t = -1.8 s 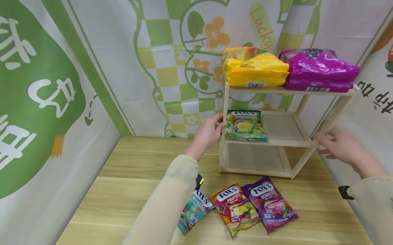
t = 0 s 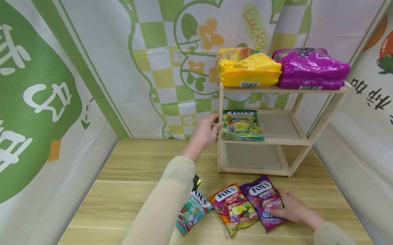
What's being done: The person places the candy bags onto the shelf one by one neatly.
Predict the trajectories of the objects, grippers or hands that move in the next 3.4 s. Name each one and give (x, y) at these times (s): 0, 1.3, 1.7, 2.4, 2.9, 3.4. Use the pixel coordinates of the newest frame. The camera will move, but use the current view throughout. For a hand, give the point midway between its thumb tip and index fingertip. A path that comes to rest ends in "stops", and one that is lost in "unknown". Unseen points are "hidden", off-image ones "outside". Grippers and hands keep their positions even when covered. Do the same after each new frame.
purple Fox's Berries candy bags: (266, 202) (266, 202) (270, 201) (277, 183) (278, 176) (278, 171)
right hand: (266, 197) (270, 196) (273, 191) (281, 176) (283, 169) (285, 164)

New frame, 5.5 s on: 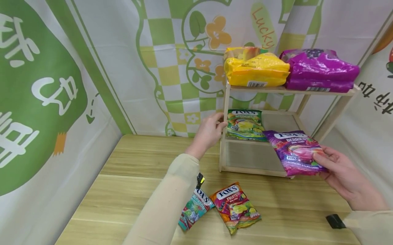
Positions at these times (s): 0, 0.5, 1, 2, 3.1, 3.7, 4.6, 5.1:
purple Fox's Berries candy bags: hidden hidden (293, 150) (293, 150) (291, 147) (291, 145) (288, 141) (287, 140)

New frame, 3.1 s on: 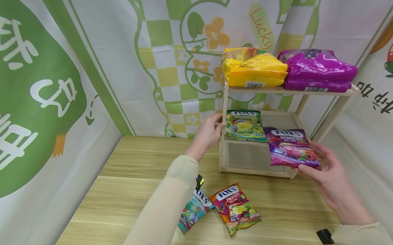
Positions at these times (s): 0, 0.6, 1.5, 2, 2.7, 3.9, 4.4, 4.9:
purple Fox's Berries candy bags: (290, 147) (290, 145) (287, 141) (286, 140) (286, 138) (284, 136) stops
right hand: (298, 154) (293, 153) (291, 153) (286, 152) (285, 152) (285, 149) stops

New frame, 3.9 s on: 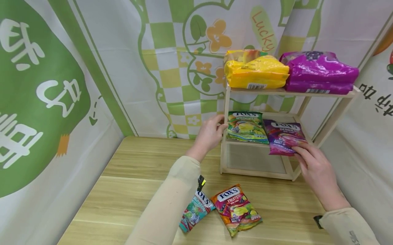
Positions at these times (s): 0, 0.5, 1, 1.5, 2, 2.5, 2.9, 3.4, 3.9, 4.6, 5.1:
purple Fox's Berries candy bags: (286, 137) (285, 137) (285, 136) (284, 135) (284, 135) (284, 133) (284, 131) stops
right hand: (286, 151) (286, 150) (285, 148) (285, 148) (285, 147) (285, 145) (285, 143) (285, 142) (286, 141) (300, 143) (320, 145)

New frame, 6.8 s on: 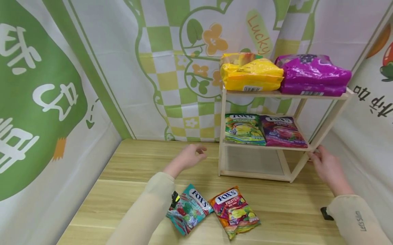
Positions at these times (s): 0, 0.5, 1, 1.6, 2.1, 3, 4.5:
teal Fox's Mint candy bags: (189, 210) (189, 210) (189, 210) (189, 210) (189, 210) (189, 211) (195, 197)
left hand: (202, 152) (184, 178) (178, 197) (178, 203) (178, 203) (177, 202) (187, 188)

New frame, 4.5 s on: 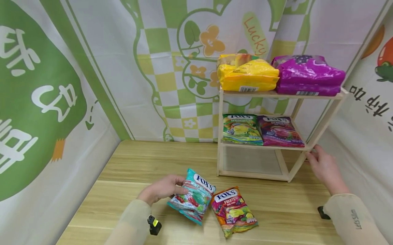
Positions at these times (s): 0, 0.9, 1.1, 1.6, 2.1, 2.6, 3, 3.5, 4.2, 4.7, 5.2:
teal Fox's Mint candy bags: (193, 197) (207, 194) (212, 194) (222, 191) (227, 188) (232, 186) (234, 185) (236, 183) (236, 178) (236, 175) (235, 174)
left hand: (185, 188) (194, 189) (198, 189) (210, 185) (216, 180) (220, 175) (222, 174) (223, 172) (220, 171) (222, 172) (222, 174)

